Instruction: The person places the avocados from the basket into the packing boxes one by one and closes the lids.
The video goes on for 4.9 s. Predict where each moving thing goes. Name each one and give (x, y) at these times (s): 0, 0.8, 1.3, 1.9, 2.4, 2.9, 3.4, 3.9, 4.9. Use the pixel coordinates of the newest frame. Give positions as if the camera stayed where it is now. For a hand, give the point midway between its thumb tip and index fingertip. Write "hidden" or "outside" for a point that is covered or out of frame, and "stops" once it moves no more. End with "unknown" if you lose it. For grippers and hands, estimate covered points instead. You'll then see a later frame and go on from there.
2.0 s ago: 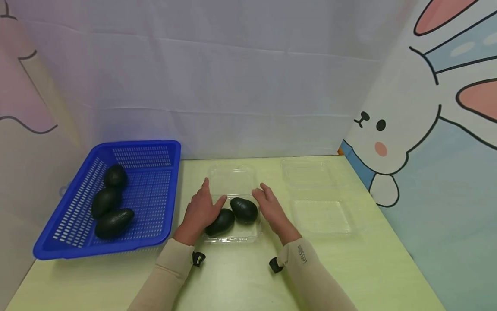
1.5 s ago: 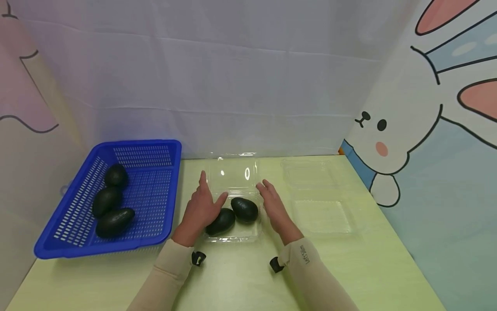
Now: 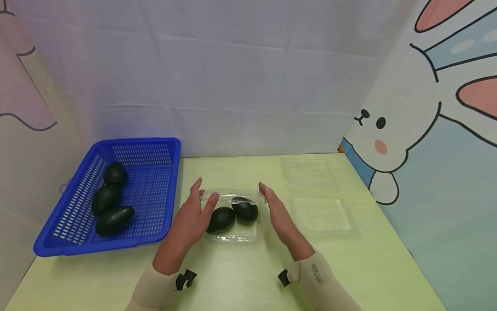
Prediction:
left hand: (207, 185) (206, 195) (207, 199) (202, 206) (206, 210) (208, 212) (213, 214) (205, 213) (207, 224)
right hand: (263, 186) (263, 193) (263, 196) (256, 205) (259, 207) (265, 212) (264, 221) (265, 222) (264, 225)

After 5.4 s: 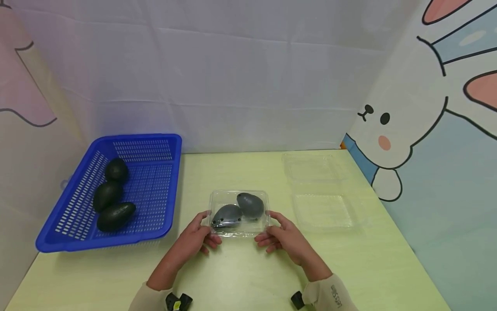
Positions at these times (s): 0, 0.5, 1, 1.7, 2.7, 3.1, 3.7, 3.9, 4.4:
clear plastic clamshell box: (238, 213) (238, 213) (239, 213) (239, 213) (238, 212) (239, 198) (236, 179) (234, 174) (233, 168)
left hand: (208, 220) (208, 219) (208, 219) (208, 219) (208, 217) (207, 210) (210, 200) (210, 195) (210, 189)
right hand: (264, 220) (264, 221) (264, 221) (264, 221) (264, 219) (264, 208) (260, 189) (258, 186) (256, 185)

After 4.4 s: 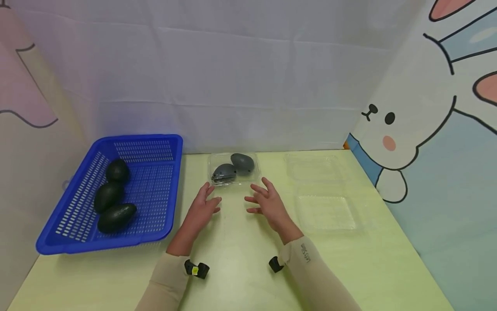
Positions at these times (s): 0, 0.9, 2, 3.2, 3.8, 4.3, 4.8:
clear plastic clamshell box: (322, 193) (322, 193) (322, 193) (317, 203) (309, 213) (302, 220) (298, 222)
dark green avocado: (116, 218) (116, 218) (116, 218) (120, 212) (120, 209) (126, 199) (144, 194)
left hand: (212, 190) (218, 203) (141, 197) (123, 212) (124, 209) (132, 198) (153, 193)
right hand: (258, 185) (309, 184) (367, 195) (351, 216) (342, 230) (335, 237) (332, 239)

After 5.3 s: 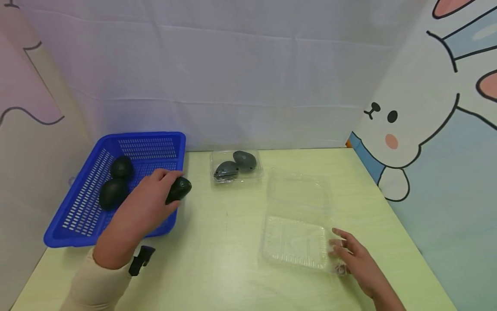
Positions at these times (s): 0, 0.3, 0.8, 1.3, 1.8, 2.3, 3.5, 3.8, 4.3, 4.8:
dark green avocado: (174, 190) (186, 189) (207, 189) (227, 193) (242, 196) (262, 201) (296, 226) stops
left hand: (182, 188) (194, 188) (213, 189) (231, 192) (246, 196) (264, 203) (297, 223) (294, 221) stops

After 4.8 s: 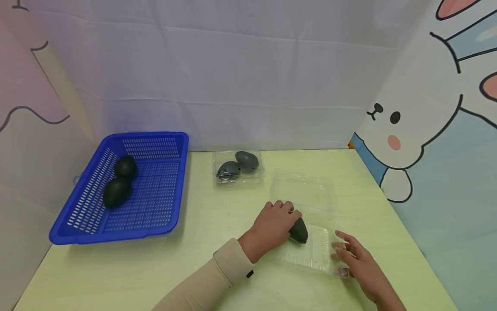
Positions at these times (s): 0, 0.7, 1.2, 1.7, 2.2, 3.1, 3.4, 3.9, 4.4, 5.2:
left hand: (293, 223) (272, 207) (242, 190) (205, 165) (169, 148) (137, 143) (130, 149) (128, 153) (130, 158) (136, 169)

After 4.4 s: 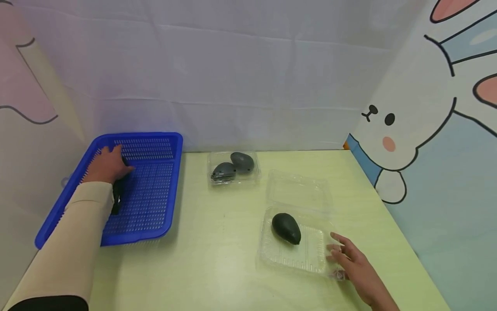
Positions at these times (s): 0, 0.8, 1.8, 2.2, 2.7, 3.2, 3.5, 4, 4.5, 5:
dark green avocado: (121, 168) (123, 170) (124, 151) (139, 138) (164, 136) (191, 143) (212, 150) (252, 173) (284, 195) (314, 219)
left hand: (122, 159) (128, 171) (132, 151) (149, 138) (175, 137) (199, 142) (219, 151) (259, 177) (289, 200) (317, 226)

